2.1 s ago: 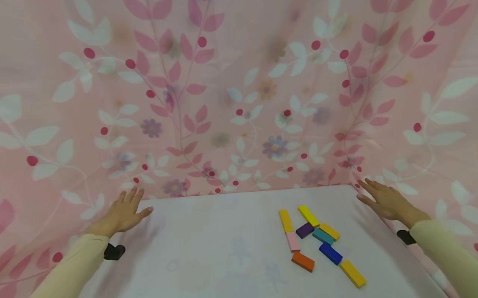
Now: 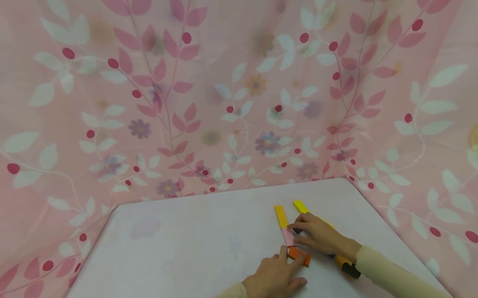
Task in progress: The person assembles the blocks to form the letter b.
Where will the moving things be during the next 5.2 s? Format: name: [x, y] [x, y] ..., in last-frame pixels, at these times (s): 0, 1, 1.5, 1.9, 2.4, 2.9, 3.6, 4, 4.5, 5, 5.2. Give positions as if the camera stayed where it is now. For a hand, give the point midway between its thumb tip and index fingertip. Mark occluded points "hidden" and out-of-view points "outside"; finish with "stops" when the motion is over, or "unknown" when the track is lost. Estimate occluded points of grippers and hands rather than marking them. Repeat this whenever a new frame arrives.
orange block: [300, 257] [289, 262] [279, 267] [268, 269] [252, 268] [241, 267] [233, 266] stops
pink block: [288, 237] [286, 240] [278, 246] [267, 246] [249, 246] [236, 246] [231, 244] stops
left hand: [307, 272] [296, 281] [284, 282] [270, 280] [253, 278] [241, 277] [233, 275] stops
right hand: [290, 236] [286, 243] [276, 249] [265, 249] [247, 247] [233, 248] stops

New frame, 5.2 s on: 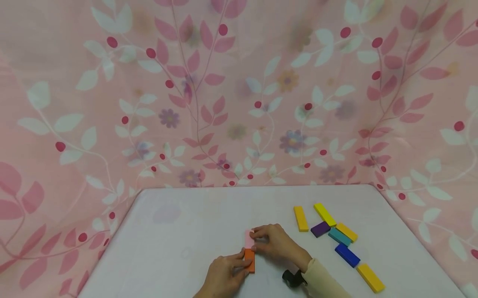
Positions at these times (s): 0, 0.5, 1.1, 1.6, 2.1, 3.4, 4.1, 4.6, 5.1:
golden yellow block: [301, 219] [301, 219] [301, 219] [301, 219] [301, 219] [301, 218] [293, 217] [277, 218] [263, 216]
left hand: [250, 268] [251, 267] [255, 258] stops
right hand: [248, 243] [249, 243] [248, 242] [248, 242] [248, 243] [301, 216] [291, 217] [276, 218] [262, 217]

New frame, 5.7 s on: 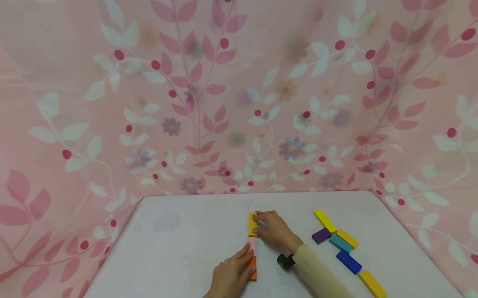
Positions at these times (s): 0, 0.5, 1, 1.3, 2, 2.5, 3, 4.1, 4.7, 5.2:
bright lemon yellow block: [325, 221] [325, 221] [325, 221] [325, 221] [325, 221] [325, 221] [323, 219] [313, 214] [292, 207] [279, 202]
right hand: [251, 226] [251, 227] [250, 227] [250, 227] [249, 227] [285, 205] [321, 216] [313, 212] [293, 205] [279, 203]

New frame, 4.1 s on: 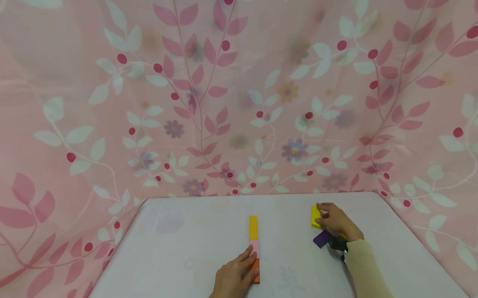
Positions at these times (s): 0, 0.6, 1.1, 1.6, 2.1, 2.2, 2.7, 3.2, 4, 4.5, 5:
bright lemon yellow block: [316, 216] [295, 209] [283, 204] [267, 203] [256, 204] stops
right hand: [316, 213] [296, 207] [282, 205] [265, 203] [255, 205] [253, 206] [252, 206] [254, 204] [252, 223] [252, 223] [265, 227]

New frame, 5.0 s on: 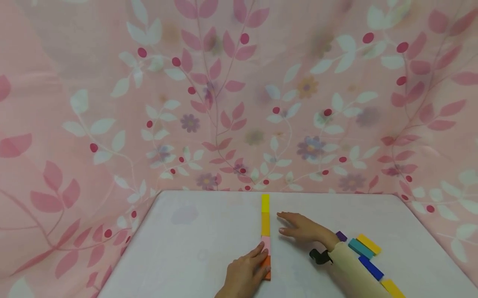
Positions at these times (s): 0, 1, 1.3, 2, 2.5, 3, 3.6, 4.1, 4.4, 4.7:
purple block: [341, 236] [334, 241] [334, 241] [327, 240] [306, 236] [291, 231] [283, 226] [281, 227] stops
right hand: [277, 225] [329, 244] [331, 243] [327, 242] [307, 237] [292, 232] [285, 227] stops

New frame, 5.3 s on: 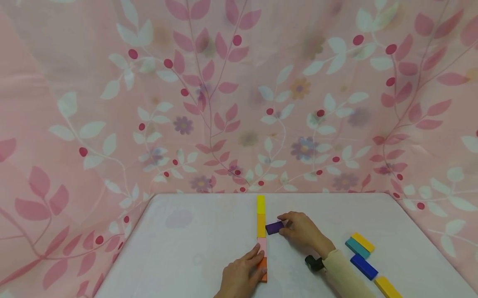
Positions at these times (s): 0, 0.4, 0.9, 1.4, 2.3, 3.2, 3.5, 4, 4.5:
teal block: [357, 248] [357, 248] [357, 248] [355, 249] [348, 244] [335, 236] [332, 234] [318, 232] [305, 229]
right hand: [278, 227] [302, 216] [348, 229] [348, 237] [344, 242] [335, 235] [334, 237] [319, 235] [306, 231]

